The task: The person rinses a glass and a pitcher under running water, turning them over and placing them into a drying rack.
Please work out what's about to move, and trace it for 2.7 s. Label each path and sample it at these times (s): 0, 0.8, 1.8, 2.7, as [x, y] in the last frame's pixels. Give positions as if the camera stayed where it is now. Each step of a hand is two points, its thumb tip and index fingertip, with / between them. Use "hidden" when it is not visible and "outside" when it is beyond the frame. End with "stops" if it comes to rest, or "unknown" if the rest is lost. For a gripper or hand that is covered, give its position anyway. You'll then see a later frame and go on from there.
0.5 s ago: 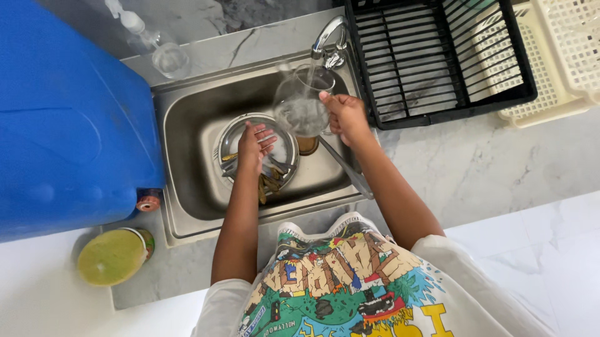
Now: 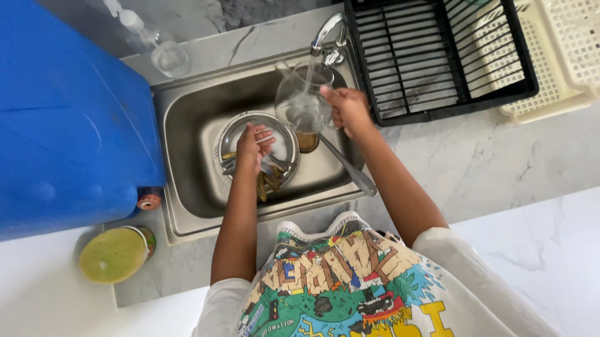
clear glass pitcher: [305, 100] [295, 114] [260, 108] [264, 90]
left hand: [249, 126]/[266, 130] [266, 127]/[275, 131] [238, 99]/[227, 109] [240, 138]/[229, 129]
right hand: [320, 96]/[330, 109] [289, 152]/[291, 152] [283, 135]/[294, 120] [286, 111]/[264, 107]

